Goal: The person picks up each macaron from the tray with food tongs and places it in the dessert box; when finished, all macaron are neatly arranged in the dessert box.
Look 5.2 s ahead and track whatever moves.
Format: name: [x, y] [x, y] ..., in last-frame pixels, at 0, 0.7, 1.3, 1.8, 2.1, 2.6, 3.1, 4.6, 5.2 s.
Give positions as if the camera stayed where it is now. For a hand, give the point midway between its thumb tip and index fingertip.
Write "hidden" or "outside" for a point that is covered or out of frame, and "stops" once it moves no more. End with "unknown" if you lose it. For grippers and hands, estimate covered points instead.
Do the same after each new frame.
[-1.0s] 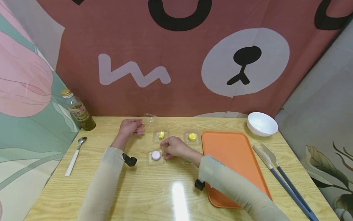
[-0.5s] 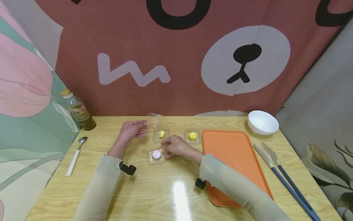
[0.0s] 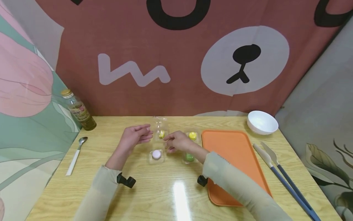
clear plastic dome lid: [159, 123] [165, 127] [166, 127] [167, 129] [165, 127] [165, 127] [162, 125] [162, 137] [158, 148]
left hand: [151, 127] [158, 129] [160, 132] [162, 127] [161, 123] [162, 123] [159, 123] [159, 140] [155, 149]
right hand: [167, 142] [174, 124] [173, 124] [175, 122] [173, 122] [172, 124] [169, 123] [167, 136] [163, 147]

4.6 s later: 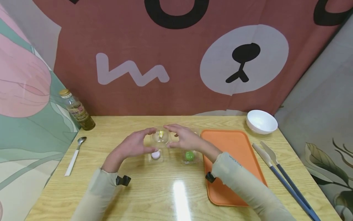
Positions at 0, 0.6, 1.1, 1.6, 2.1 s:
clear plastic dome lid: [161, 137] [157, 148] [156, 153] stops
left hand: [158, 140] [154, 149] [152, 154] stops
right hand: [166, 136] [162, 147] [160, 151] [163, 152] [163, 154]

